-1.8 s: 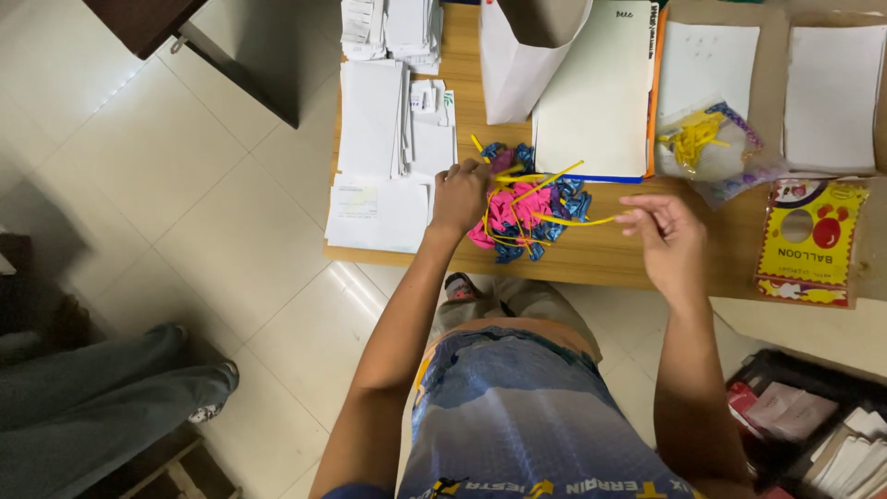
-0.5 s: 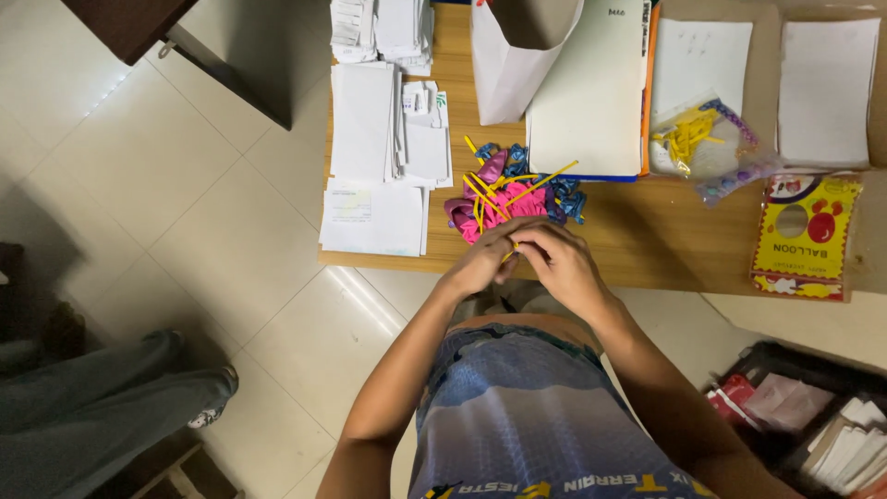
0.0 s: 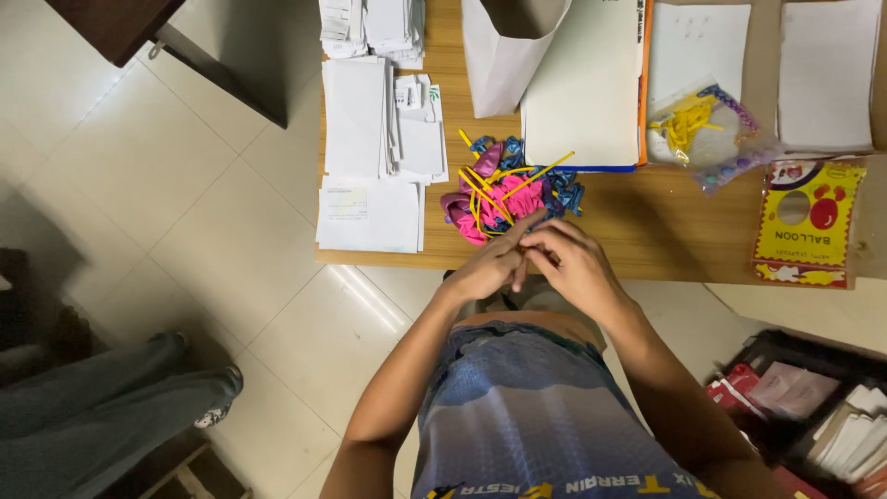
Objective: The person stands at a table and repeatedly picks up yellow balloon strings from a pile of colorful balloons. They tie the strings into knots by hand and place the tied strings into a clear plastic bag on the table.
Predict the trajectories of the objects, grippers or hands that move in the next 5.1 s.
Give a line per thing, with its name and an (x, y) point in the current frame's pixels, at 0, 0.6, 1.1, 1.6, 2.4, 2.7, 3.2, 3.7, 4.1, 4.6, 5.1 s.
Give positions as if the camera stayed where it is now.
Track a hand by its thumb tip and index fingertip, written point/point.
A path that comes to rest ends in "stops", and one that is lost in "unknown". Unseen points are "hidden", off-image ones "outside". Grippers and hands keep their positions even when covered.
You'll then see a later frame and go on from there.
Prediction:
bunch of long yellow balloons: (519, 258) (531, 277) (548, 259) (553, 247) (489, 285) (487, 275) (440, 248) (483, 227) (498, 223) (507, 221) (508, 250)
left hand: (515, 262)/(541, 212) (520, 283)/(526, 282) (468, 292)/(468, 294) (430, 289)/(430, 297) (480, 279)/(488, 285) (480, 277)/(487, 291) (443, 256)/(452, 249) (483, 233)/(486, 227) (497, 228)/(502, 238) (503, 230)/(507, 229) (503, 246)/(515, 244)
right hand: (529, 253)/(528, 242) (542, 284)/(551, 272) (631, 236)/(639, 235) (671, 226)/(667, 220) (484, 287)/(491, 278) (496, 273)/(499, 262) (495, 197)/(490, 190) (503, 261)/(513, 265) (510, 239)/(512, 232) (511, 227)/(515, 208) (511, 249)/(504, 239)

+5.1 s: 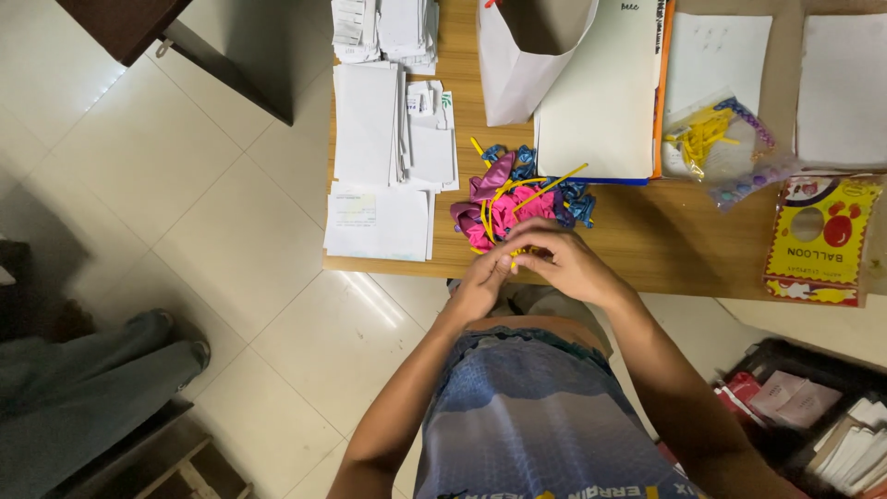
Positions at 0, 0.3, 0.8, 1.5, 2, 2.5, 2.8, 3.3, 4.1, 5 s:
bunch of long yellow balloons: (514, 258) (516, 271) (530, 275) (546, 276) (523, 278) (516, 265) (470, 261) (449, 252) (470, 206) (536, 249)
left hand: (510, 253)/(521, 251) (520, 279)/(516, 280) (484, 301)/(478, 273) (536, 286)/(534, 298) (512, 285)/(508, 299) (508, 273)/(506, 289) (465, 273)/(471, 291) (445, 265)/(458, 281) (469, 225)/(483, 232) (526, 255)/(535, 261)
right hand: (517, 258)/(511, 247) (531, 266)/(529, 261) (585, 280)/(584, 270) (559, 272)/(560, 267) (536, 276)/(535, 270) (529, 258)/(524, 252) (574, 172)/(571, 159) (588, 170)/(588, 163) (588, 269)/(589, 261) (539, 261)/(517, 234)

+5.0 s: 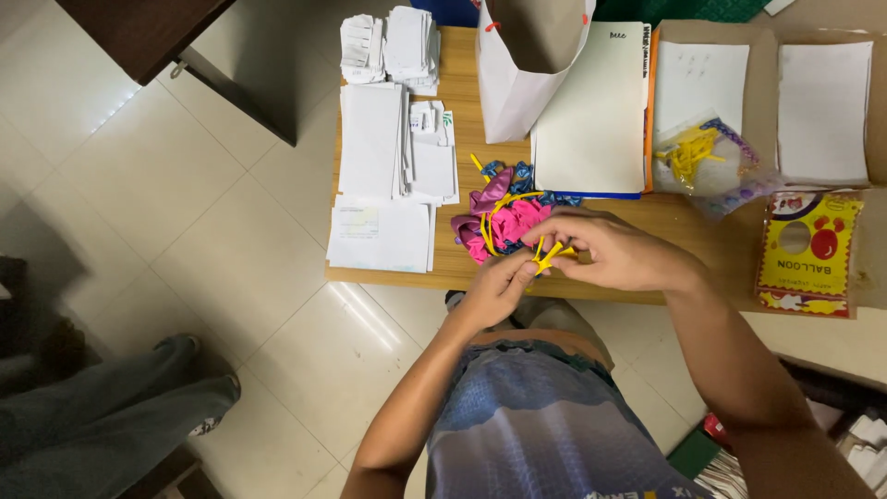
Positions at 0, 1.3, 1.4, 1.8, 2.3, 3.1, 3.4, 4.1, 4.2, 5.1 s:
bunch of long yellow balloons: (547, 256) (523, 251) (528, 254) (521, 269) (519, 260) (502, 294) (506, 281) (478, 273) (472, 273) (477, 298)
left hand: (537, 263)/(544, 270) (519, 264)/(520, 265) (518, 265)/(521, 267) (526, 273)/(522, 275) (502, 259)/(510, 270) (495, 284)/(493, 288) (490, 273)/(487, 274) (470, 299)/(457, 261) (467, 301)/(445, 258) (467, 313)/(472, 324)
right hand: (551, 267)/(529, 242) (541, 257)/(535, 243) (541, 258)/(533, 241) (533, 256)/(527, 251) (539, 252)/(535, 246) (510, 287)/(505, 285) (518, 272)/(512, 269) (505, 285)/(499, 276) (496, 293)/(490, 285) (490, 294)/(487, 290)

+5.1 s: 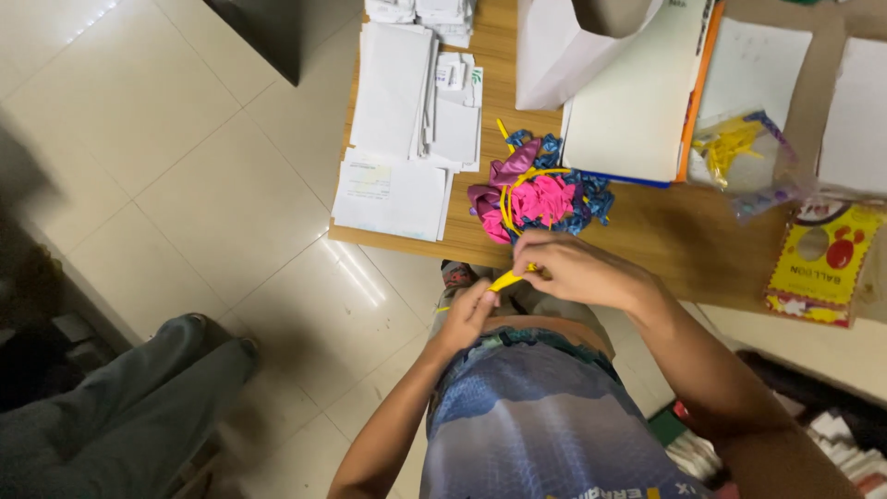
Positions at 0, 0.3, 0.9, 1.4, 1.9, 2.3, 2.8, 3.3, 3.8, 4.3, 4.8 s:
bunch of long yellow balloons: (507, 280) (517, 289) (569, 328) (630, 305) (516, 277) (471, 270) (471, 270) (487, 257) (494, 243) (624, 176) (602, 196)
left hand: (493, 294)/(494, 304) (498, 301)/(495, 309) (570, 337)/(572, 317) (620, 319)/(605, 327) (519, 290)/(525, 305) (474, 280)/(481, 295) (473, 279)/(479, 294) (490, 267)/(495, 283) (499, 257)/(505, 271) (612, 190)/(619, 185) (607, 213)/(605, 201)
right hand: (527, 278)/(524, 274) (540, 281)/(539, 278) (588, 336)/(595, 328) (657, 305)/(661, 299) (562, 235)/(557, 226) (545, 217)/(553, 214) (538, 218)/(545, 215) (539, 215)/(546, 212) (568, 198)/(573, 195) (655, 203)/(652, 191) (644, 195)/(642, 183)

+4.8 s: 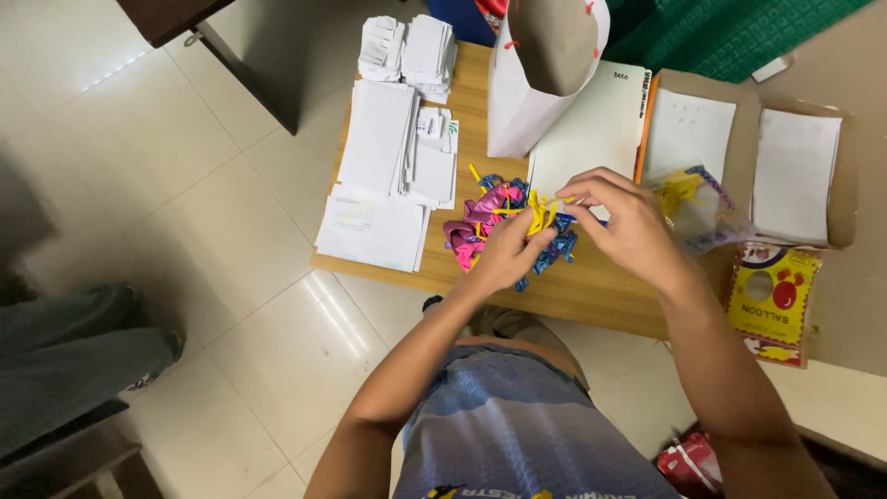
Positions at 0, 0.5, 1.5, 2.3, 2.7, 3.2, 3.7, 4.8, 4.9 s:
bunch of long yellow balloons: (541, 212) (528, 237) (694, 306) (687, 313) (788, 299) (836, 287) (844, 278) (817, 291) (804, 300)
left hand: (549, 229)/(550, 220) (537, 250)/(542, 243) (668, 311)/(663, 318) (760, 323)/(739, 323) (792, 304)/(764, 312) (843, 278)/(826, 287) (836, 271)/(839, 287) (793, 260)/(801, 250) (783, 252)/(802, 249)
right hand: (570, 208)/(567, 198) (542, 249)/(537, 242) (713, 311)/(713, 298) (749, 332)/(735, 293) (817, 306)/(800, 297) (827, 316)/(817, 304) (824, 311)/(827, 261) (832, 292)/(825, 272) (816, 290)/(802, 274)

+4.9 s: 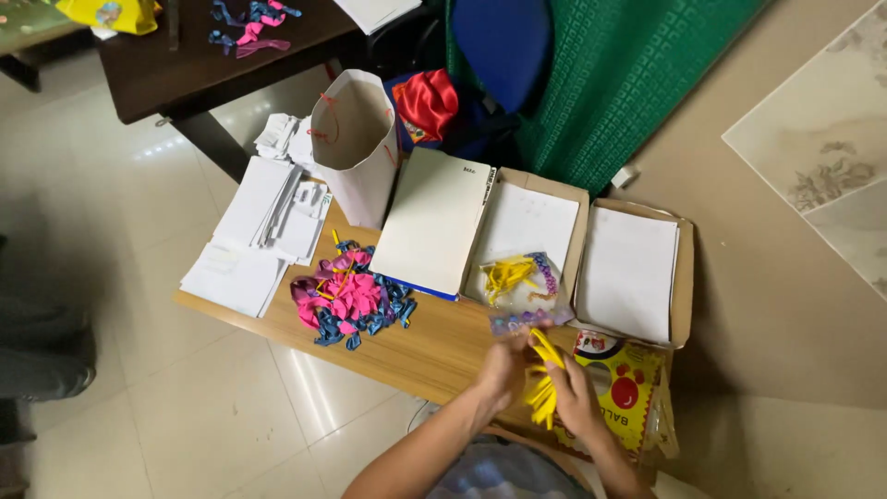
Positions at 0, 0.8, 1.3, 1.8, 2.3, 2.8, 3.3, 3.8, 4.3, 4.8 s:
bunch of long yellow balloons: (543, 377) (551, 396) (535, 421) (534, 361) (575, 363) (527, 409) hidden hidden hidden (477, 345)
left hand: (526, 326)/(547, 326) (536, 329)/(527, 358) (526, 333)/(521, 361) (532, 338)/(525, 368) (553, 376)/(559, 385) (499, 347)/(494, 326) (549, 375)/(541, 371) (525, 340)/(532, 341) (547, 355)/(554, 354) (471, 300)/(475, 290)
right hand: (551, 367)/(544, 351) (562, 391)/(557, 413) (528, 394)/(522, 413) (548, 383)/(538, 413) (609, 347)/(596, 373) (525, 392)/(533, 399) (534, 385)/(538, 391) (530, 349)/(520, 336) (550, 363)/(530, 353) (533, 356)/(523, 353)

